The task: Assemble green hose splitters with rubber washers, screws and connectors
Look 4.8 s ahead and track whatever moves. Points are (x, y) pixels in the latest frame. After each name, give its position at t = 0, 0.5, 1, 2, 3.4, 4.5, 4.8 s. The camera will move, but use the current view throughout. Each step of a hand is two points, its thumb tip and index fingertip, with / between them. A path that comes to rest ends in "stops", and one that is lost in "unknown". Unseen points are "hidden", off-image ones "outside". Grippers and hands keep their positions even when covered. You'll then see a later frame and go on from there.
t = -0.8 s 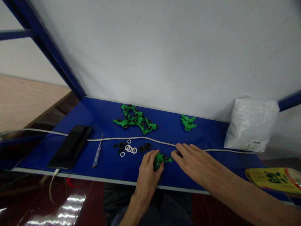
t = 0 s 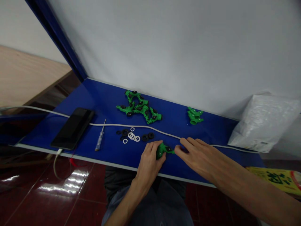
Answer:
right hand: (185, 149)/(178, 151) (184, 152)/(179, 153) (185, 153)/(175, 147) (188, 153)/(184, 151) (181, 147)/(184, 148) (182, 162)/(184, 163) (184, 157)/(181, 160)

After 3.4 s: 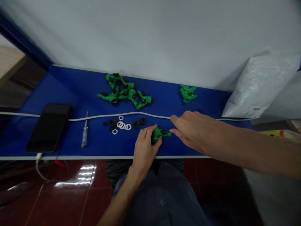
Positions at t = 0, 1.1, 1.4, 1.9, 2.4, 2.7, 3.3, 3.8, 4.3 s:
red-handled screwdriver: hidden hidden hidden (179, 129) (184, 132) (187, 133) (192, 137) (188, 135) (183, 135)
left hand: (158, 136)/(157, 127) (158, 137)/(158, 127) (158, 137)/(158, 127) (158, 137)/(158, 127) (158, 137)/(158, 127) (158, 138)/(158, 127) (158, 137)/(158, 125) (155, 137)/(154, 124) (152, 142)/(151, 129)
right hand: (174, 127)/(177, 128) (176, 142)/(177, 143) (178, 137)/(175, 141) (177, 131)/(172, 123) (176, 138)/(176, 138) (177, 131)/(178, 136) (190, 133)/(189, 134) (194, 135)/(190, 131) (183, 122)/(182, 122)

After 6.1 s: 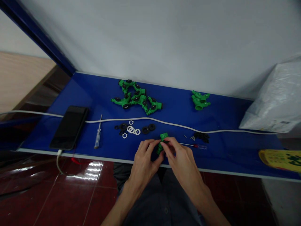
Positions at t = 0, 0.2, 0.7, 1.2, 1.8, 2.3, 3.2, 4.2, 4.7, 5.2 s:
red-handled screwdriver: (195, 146) (195, 146) (195, 146) (195, 146) (195, 146) (195, 146) (195, 146) (195, 146) (201, 149) (209, 154)
black valve knob: (163, 146) (162, 146) (158, 146) hidden hidden (158, 147) (157, 148) hidden hidden (163, 145)
small metal screw: hidden hidden hidden hidden (184, 135) (168, 143) (161, 145) hidden hidden hidden
left hand: (160, 151)/(161, 142) (160, 150)/(161, 141) (161, 147)/(162, 141) (163, 146)/(160, 143) (161, 145)/(159, 145) (162, 147)/(161, 142) (160, 148)/(160, 145) (165, 143)/(163, 142) (164, 140)/(162, 142) (163, 149)/(161, 142)
right hand: (164, 144)/(161, 143) (163, 142)/(161, 141) (167, 142)/(163, 139) (186, 135)/(183, 134) (186, 137)/(180, 135) (172, 144)/(168, 144) (166, 150)/(161, 146) (201, 151)/(196, 144) (205, 153)/(201, 147) (212, 159)/(209, 153)

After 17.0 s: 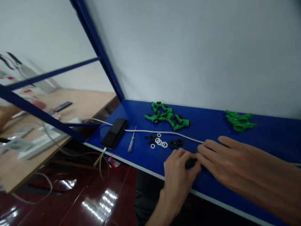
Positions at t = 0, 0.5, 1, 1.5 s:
green Y-shaped hose splitter: (194, 161) (201, 160) (206, 162) (203, 165)
right hand: (206, 159)/(203, 162) (212, 158)/(193, 162) (215, 149)/(197, 148) (211, 157)/(203, 157)

